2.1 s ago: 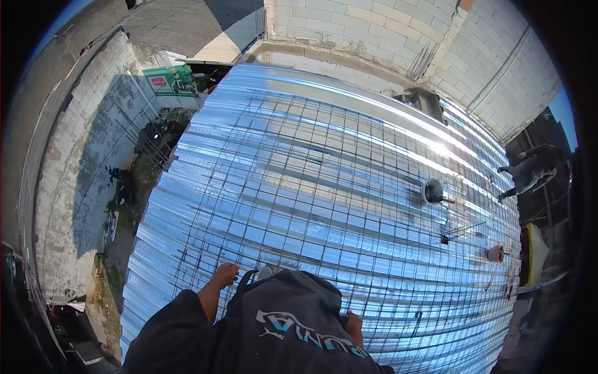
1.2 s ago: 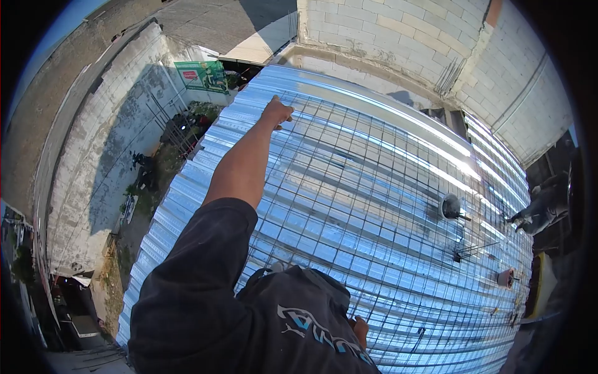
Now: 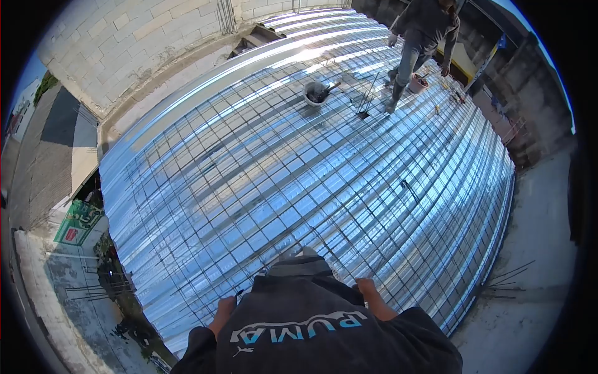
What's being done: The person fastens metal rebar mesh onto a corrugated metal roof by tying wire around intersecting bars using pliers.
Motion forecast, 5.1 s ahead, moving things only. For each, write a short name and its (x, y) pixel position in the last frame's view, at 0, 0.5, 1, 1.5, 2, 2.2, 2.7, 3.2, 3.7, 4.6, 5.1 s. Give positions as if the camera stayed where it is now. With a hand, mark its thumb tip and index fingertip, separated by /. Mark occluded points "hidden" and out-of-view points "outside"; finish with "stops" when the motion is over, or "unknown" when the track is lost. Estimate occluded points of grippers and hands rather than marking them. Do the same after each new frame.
metal tying pliers: hidden hidden (288, 267) (288, 267) (288, 267) (288, 267) (283, 261) (285, 259) (279, 262) stops
left hand: (228, 290)/(232, 294) (219, 285)/(221, 285) (222, 282)/(224, 282) (227, 286)/(227, 287) (244, 275)/(240, 276) (247, 270)/(245, 272) (277, 261)/(274, 264) (282, 262)/(279, 265) (283, 254)/(284, 263) stops
right hand: (353, 282)/(353, 282) (327, 256)/(327, 258) (343, 311)/(341, 315) (350, 278)/(349, 280) (356, 271)/(355, 273) (343, 255)/(343, 260) (287, 266)/(292, 265) (285, 263)/(286, 264) (283, 256)/(285, 262) (276, 276)/(278, 273) (278, 260)/(273, 262)

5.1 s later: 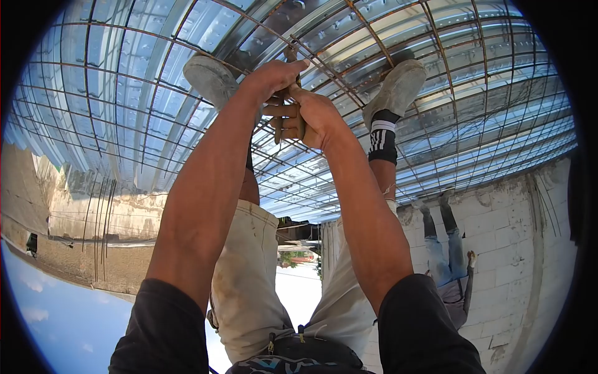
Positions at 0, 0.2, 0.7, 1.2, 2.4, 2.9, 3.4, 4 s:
metal tying pliers: (291, 89) (296, 90) (295, 92) (296, 87) (291, 98) (319, 107) (424, 126) (367, 135)
left hand: (311, 64)/(297, 84) (315, 65)/(300, 85) (313, 66)/(302, 84) (311, 75)/(291, 87) (308, 64)/(282, 69) (299, 79)/(305, 84) outside unknown
right hand: (292, 89)/(275, 98) (296, 91)/(284, 98) (297, 92)/(285, 102) (282, 96)/(280, 107) (302, 109)/(285, 115) (341, 93)/(325, 98) (426, 122)/(425, 126) (370, 134)/(371, 137)

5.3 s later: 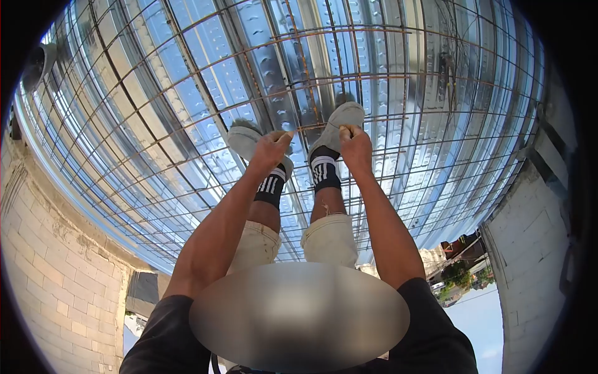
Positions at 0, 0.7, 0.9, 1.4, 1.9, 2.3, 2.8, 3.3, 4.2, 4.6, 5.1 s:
metal tying pliers: (446, 77) (446, 77) (446, 77) (446, 77) (446, 77) (446, 77) (446, 77) (443, 70) (388, 82) (380, 89) (360, 97)
thin tie wire: (316, 128) (316, 90) (314, 89) (310, 87) (317, 84) (312, 93) (337, 123) (325, 121) (294, 157) (275, 154) (280, 146)
left hand: (292, 133)/(288, 137) (300, 91)/(301, 86) (300, 88)/(299, 86) (311, 87)/(304, 81) (296, 95)/(306, 87) (304, 93)/(310, 86) (294, 105)/(293, 95) (318, 103)/(314, 111) (310, 121)/(308, 124) (294, 128)/(294, 133) (297, 125)/(301, 125)
right hand: (343, 129)/(344, 127) (331, 100)/(332, 103) (327, 96)/(328, 99) (315, 102)/(313, 97) (325, 84)/(328, 83) (311, 103)/(312, 104) (408, 77)/(405, 77) (443, 83)/(449, 78) (390, 96)/(388, 87) (378, 98)/(380, 89) (360, 111)/(362, 101)

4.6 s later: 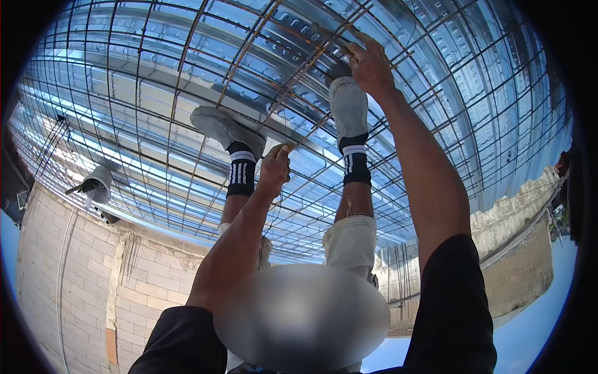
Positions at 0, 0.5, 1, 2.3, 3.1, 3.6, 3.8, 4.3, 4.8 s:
metal tying pliers: (346, 47) (312, 87) (308, 108) (292, 127) (294, 136) (300, 121) (300, 124) (294, 135) (299, 124)
thin tie wire: (283, 178) (276, 175) (274, 180) (281, 164) (298, 179) (302, 173) hidden hidden hidden
left hand: (287, 147)/(294, 147) (279, 150)/(287, 144) (277, 152)/(287, 148) (279, 169)/(291, 177) (306, 184)/(313, 192) (301, 177)/(307, 178) (282, 155)/(291, 160) (306, 106)/(307, 115) (314, 114)/(305, 121)
right hand: (352, 57)/(347, 46) (323, 101)/(320, 87) (320, 122)/(321, 114) (285, 125)/(289, 142) (307, 123)/(290, 141) (298, 137)/(314, 135) (300, 134)/(308, 141) (301, 131)/(287, 149) (286, 149)/(297, 150)

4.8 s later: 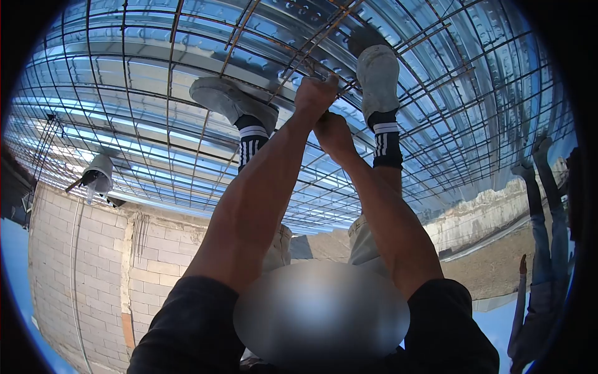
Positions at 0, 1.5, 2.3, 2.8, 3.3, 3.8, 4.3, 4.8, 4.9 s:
metal tying pliers: (319, 93) (335, 100) (328, 120) (320, 109) (277, 117) (205, 24) (182, 17) (180, 49) (183, 46)
thin tie wire: hidden (289, 134) (311, 88) (320, 81) (249, 93) (175, 36) (161, 40) (166, 44) (166, 42)
left hand: (336, 82)/(324, 91) (302, 73)/(300, 77) (308, 77)/(309, 81) (316, 59)/(323, 65) (226, 77)/(239, 76) (162, 36)/(167, 31) (152, 41)/(153, 40) (165, 42)/(166, 36) (163, 44)/(166, 35)
right hand: (306, 123)/(317, 123) (323, 100)/(322, 101) (316, 105)/(317, 113) (306, 95)/(302, 102) (260, 114)/(261, 115) (200, 32)/(212, 28) (180, 30)/(190, 26) (169, 51)/(173, 56) (172, 52)/(177, 57)

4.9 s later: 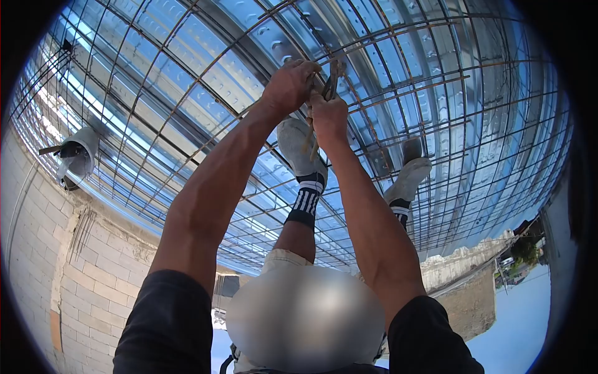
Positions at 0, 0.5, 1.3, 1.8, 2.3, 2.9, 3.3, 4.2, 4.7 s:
metal tying pliers: (326, 93) (347, 63) (332, 101) (377, 116) (346, 90) (326, 106) (338, 112) (346, 110) (349, 107)
thin tie wire: (314, 77) (323, 63) (320, 67) (325, 91) (309, 106) (309, 110) (329, 137) hidden hidden
left hand: (312, 76)/(318, 69) (318, 72)/(319, 63) (318, 70)/(316, 63) (322, 110)/(327, 107) (307, 126)/(314, 119) (304, 128)/(307, 121) (329, 147)/(339, 155) (329, 142)/(349, 153) (355, 85)/(344, 92)
right hand: (311, 89)/(311, 98) (342, 67)/(349, 68) (319, 96)/(316, 101) (368, 122)/(378, 114) (342, 111)/(340, 93) (338, 99)/(323, 119) (328, 102)/(329, 116) (335, 107)/(344, 123) (351, 125)/(363, 122)

